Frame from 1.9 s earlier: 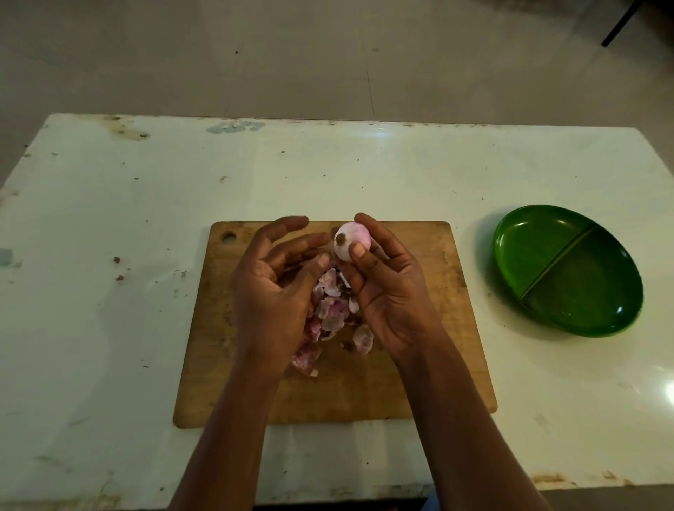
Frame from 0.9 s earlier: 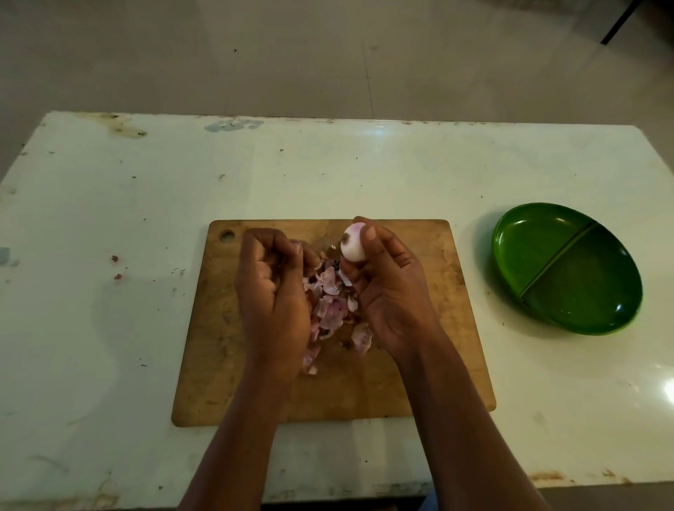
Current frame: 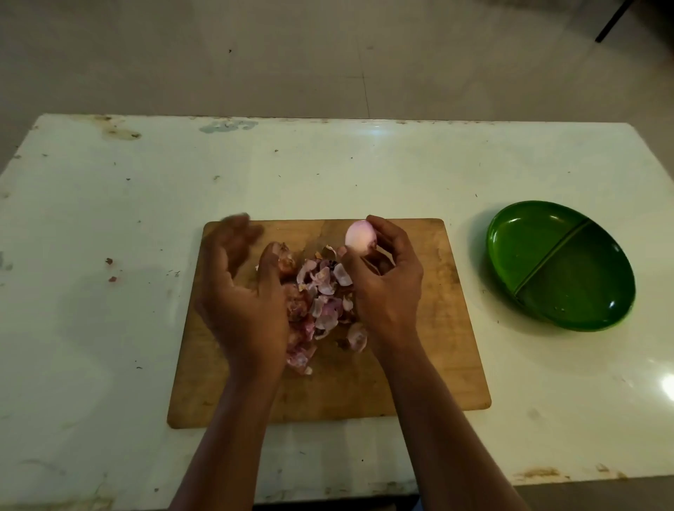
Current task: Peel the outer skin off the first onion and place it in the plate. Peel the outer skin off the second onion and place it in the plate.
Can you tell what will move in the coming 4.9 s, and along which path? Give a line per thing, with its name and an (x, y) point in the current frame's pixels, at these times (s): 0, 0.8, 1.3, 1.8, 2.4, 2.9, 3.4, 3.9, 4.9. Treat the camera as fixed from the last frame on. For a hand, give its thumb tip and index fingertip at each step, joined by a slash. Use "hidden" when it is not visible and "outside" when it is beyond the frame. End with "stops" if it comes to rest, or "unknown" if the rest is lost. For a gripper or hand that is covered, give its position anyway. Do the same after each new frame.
pale pink peeled onion: (360, 237) (508, 261) (513, 267) stops
dark red onion with skin: (294, 303) (294, 303) (294, 303) (292, 301) (296, 277) (336, 248) (316, 238) (336, 251) (364, 242)
left hand: (274, 245)/(246, 217) (311, 272)/(297, 250) (249, 269)/(281, 266) (216, 256)/(187, 230) (227, 234)/(219, 225) (321, 262)/(305, 242) (308, 242)/(297, 232) (350, 268)/(323, 230) (347, 268)/(331, 266)
right hand: (340, 247)/(367, 218) (495, 279)/(524, 246) (434, 245)/(460, 209) (261, 308)/(278, 259) (280, 296)/(295, 249) (312, 262)/(338, 227) (324, 248)/(317, 222) (357, 231)/(318, 244) (381, 227)/(344, 236)

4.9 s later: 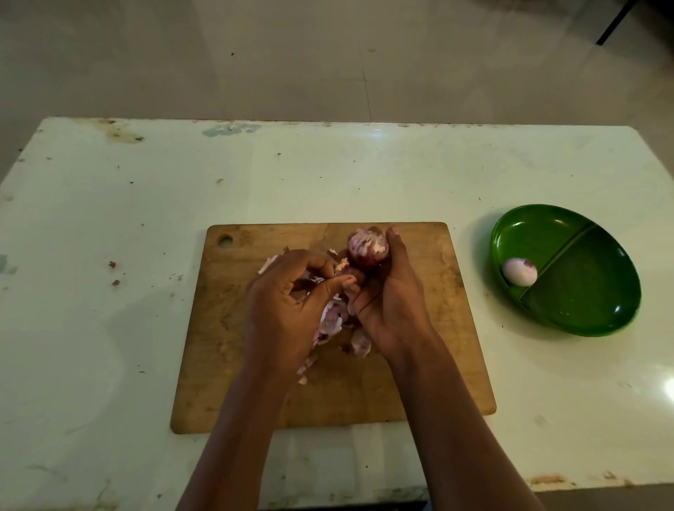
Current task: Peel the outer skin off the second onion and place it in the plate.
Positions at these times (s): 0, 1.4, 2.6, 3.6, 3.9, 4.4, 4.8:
dark red onion with skin: (368, 247) (342, 238) (330, 245) (340, 244) (337, 245) (342, 239) (360, 232)
left hand: (351, 273)/(335, 271) (338, 254)/(322, 246) (308, 251)/(308, 251) (330, 258)/(316, 241) (325, 257)/(314, 248) (325, 255)/(321, 251) (345, 264)/(343, 259)
right hand: (385, 231)/(348, 240) (358, 237)/(333, 229) (341, 260)/(323, 226) (361, 238)/(326, 242) (360, 243)/(326, 242) (352, 250)/(337, 223) (373, 233)/(352, 224)

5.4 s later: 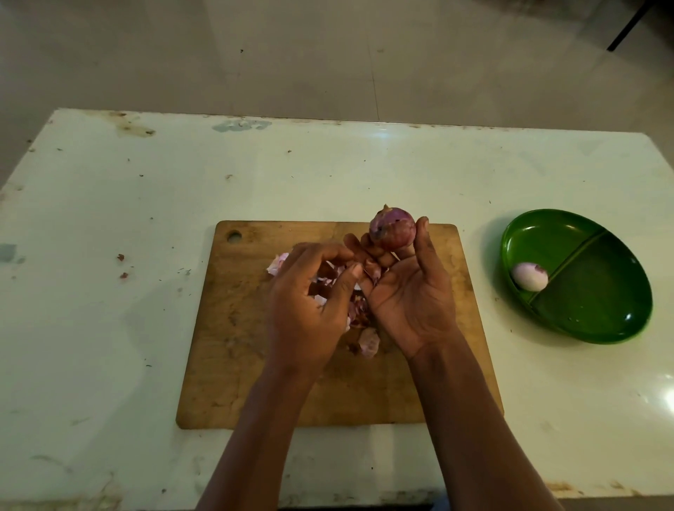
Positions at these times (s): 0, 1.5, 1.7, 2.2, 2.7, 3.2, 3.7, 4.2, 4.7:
dark red onion with skin: (392, 229) (352, 245) (368, 234) (385, 229) (351, 251) stops
left hand: (357, 263)/(350, 251) (349, 264)/(334, 262) (350, 264)/(338, 265) (344, 260)/(337, 252) (364, 270)/(330, 241) (357, 265)/(326, 242) (354, 266)/(327, 239) (346, 266)/(333, 264) (354, 266)/(327, 239)
right hand: (414, 217)/(368, 218) (374, 241)/(347, 232) (388, 232)/(353, 228) (405, 229)/(368, 223) (368, 239)/(340, 229) stops

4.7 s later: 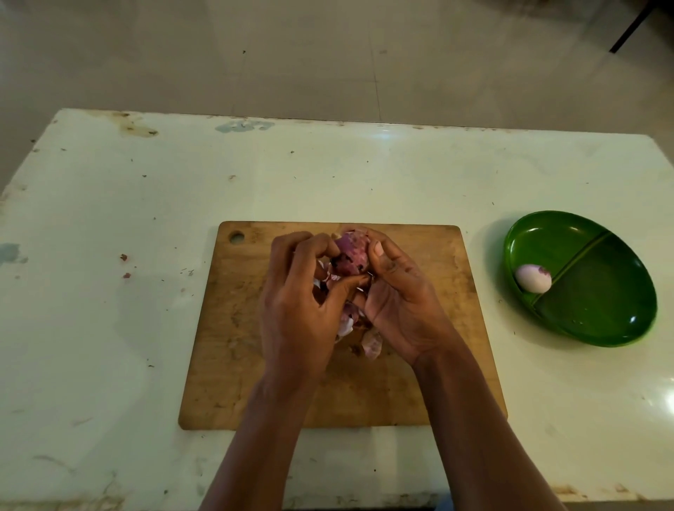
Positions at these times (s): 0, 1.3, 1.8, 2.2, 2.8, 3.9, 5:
dark red onion with skin: (352, 252) (352, 254) (356, 249) (361, 244) (368, 247) (353, 258) (383, 241)
left hand: (358, 268)/(330, 240) (361, 272)/(335, 240) (347, 259)/(326, 228) (341, 263)/(341, 252) (361, 274)/(342, 248) (351, 279)/(337, 256) (348, 255)/(333, 244)
right hand: (372, 242)/(343, 230) (371, 248)/(348, 231) (375, 247)/(353, 232) (381, 243)/(356, 233) (369, 259)/(370, 229) (358, 268)/(351, 235) (410, 240)/(380, 211)

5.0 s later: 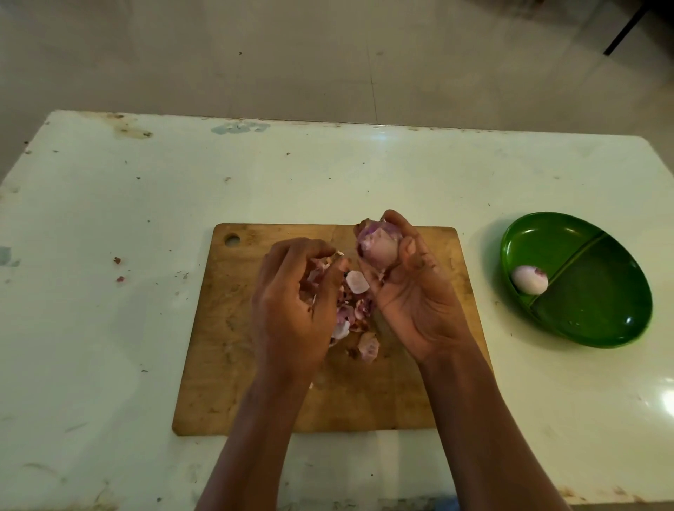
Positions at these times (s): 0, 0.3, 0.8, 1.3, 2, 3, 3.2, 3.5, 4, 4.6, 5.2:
dark red onion with skin: (379, 243) (356, 256) (353, 258) (352, 257) (356, 255) (375, 251) (361, 256) (349, 262) (350, 263) (356, 259) (357, 256)
left hand: (344, 258)/(329, 246) (370, 282)/(339, 242) (351, 278)/(333, 273) (353, 277)/(328, 252) (354, 272)/(340, 242) (368, 280)/(353, 280) (362, 274)/(332, 238) (364, 279)/(320, 215) (354, 280)/(331, 226) (337, 266)/(322, 228) (348, 274)/(329, 229)
right hand: (406, 242)/(377, 213) (366, 271)/(361, 221) (360, 275)/(358, 223) (358, 275)/(357, 223) (368, 264)/(363, 224) (380, 251)/(373, 227) (385, 239)/(357, 235) (365, 253)/(344, 240) (363, 254)/(345, 241) (371, 249)/(350, 237) (372, 251)/(361, 234)

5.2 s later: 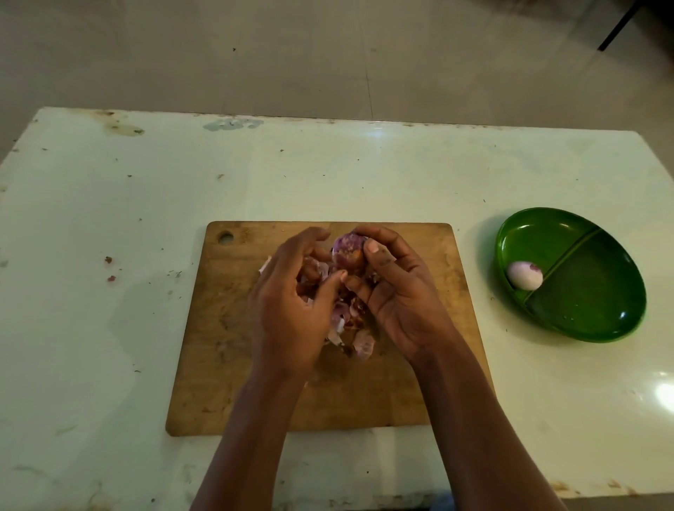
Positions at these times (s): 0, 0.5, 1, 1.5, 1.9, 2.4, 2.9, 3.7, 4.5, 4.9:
dark red onion with skin: (351, 253) (342, 258) (373, 242) (352, 249) (341, 256) (341, 256) (342, 256) (343, 253) (343, 257) (340, 258)
left hand: (342, 271)/(322, 227) (339, 277)/(322, 232) (349, 277)/(342, 249) (346, 269)/(332, 240) (331, 274)/(320, 237) (332, 274)/(315, 220) (327, 270)/(307, 217) (343, 274)/(321, 219) (342, 282)/(325, 221) (335, 282)/(324, 224)
right hand: (365, 248)/(354, 232) (357, 254)/(346, 236) (390, 234)/(377, 229) (369, 247)/(352, 231) (357, 254)/(343, 237) (355, 254)/(342, 239) (349, 257)/(344, 236) (363, 248)/(344, 230) (352, 258)/(346, 230) (353, 257)/(346, 230)

